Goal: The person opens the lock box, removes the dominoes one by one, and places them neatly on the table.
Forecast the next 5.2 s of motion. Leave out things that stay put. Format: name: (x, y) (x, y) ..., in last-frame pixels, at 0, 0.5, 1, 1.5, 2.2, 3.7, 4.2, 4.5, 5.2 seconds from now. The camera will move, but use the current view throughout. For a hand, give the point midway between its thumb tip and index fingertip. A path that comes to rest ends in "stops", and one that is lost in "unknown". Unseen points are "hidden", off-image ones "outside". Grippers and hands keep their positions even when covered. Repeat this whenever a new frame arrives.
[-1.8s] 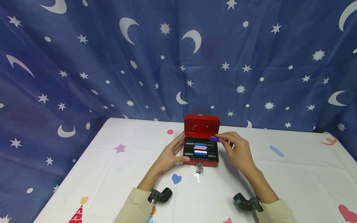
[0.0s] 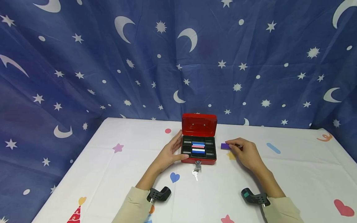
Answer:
right hand: (228, 145) (227, 147) (228, 145) (228, 145) (229, 144) (229, 143) (228, 138) (220, 137) (200, 141)

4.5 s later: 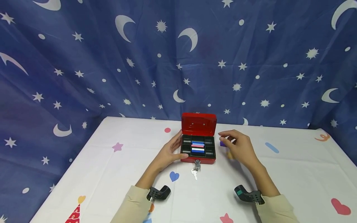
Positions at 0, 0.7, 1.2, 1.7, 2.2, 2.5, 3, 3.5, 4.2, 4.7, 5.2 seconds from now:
dark blue domino: (198, 142) (198, 142) (198, 142) (196, 142) (197, 142) (197, 142) (197, 142) (198, 142) (198, 141) (204, 138) (217, 138)
right hand: (220, 136) (200, 141) (198, 143) (198, 143) (199, 143) (199, 143) (198, 143) (199, 140) (199, 139) (206, 137) (220, 137)

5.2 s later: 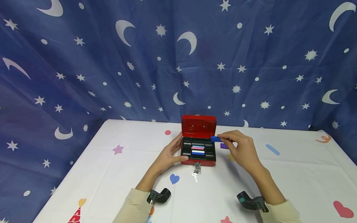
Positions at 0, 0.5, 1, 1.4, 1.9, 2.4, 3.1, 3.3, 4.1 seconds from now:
dark blue domino: (216, 139) (227, 139) (235, 140) (240, 139) (244, 142) (242, 147) stops
right hand: (220, 139) (230, 138) (238, 138) (243, 137) (247, 140) (244, 145) (241, 147) stops

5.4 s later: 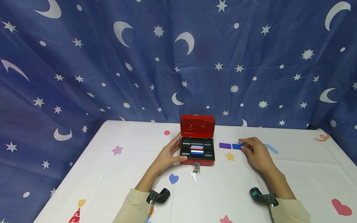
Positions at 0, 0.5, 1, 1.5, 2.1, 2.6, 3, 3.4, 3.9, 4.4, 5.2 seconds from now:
light blue domino: (197, 147) (197, 147) (197, 147) (197, 147) (197, 147) (196, 146) (195, 147) (196, 146) (196, 145) (197, 144) (208, 144)
right hand: (241, 144) (238, 141) (222, 139) (203, 140) (197, 144) (196, 144) (196, 145) (197, 146) (197, 146) (198, 143) (209, 143)

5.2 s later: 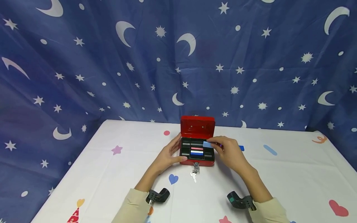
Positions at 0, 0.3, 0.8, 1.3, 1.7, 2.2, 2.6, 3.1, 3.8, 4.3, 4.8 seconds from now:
light blue domino: (208, 145) (215, 145) (223, 151) (226, 153) stops
right hand: (209, 144) (215, 144) (225, 150) (227, 152) stops

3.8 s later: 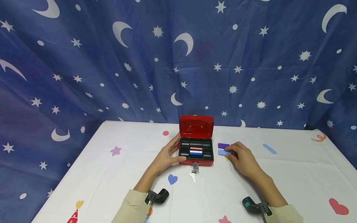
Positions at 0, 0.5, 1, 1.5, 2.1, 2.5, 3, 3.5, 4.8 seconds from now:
right hand: (226, 154) (225, 154) (225, 153) (221, 146) (203, 146) (194, 146) (190, 149) (189, 150) (193, 150)

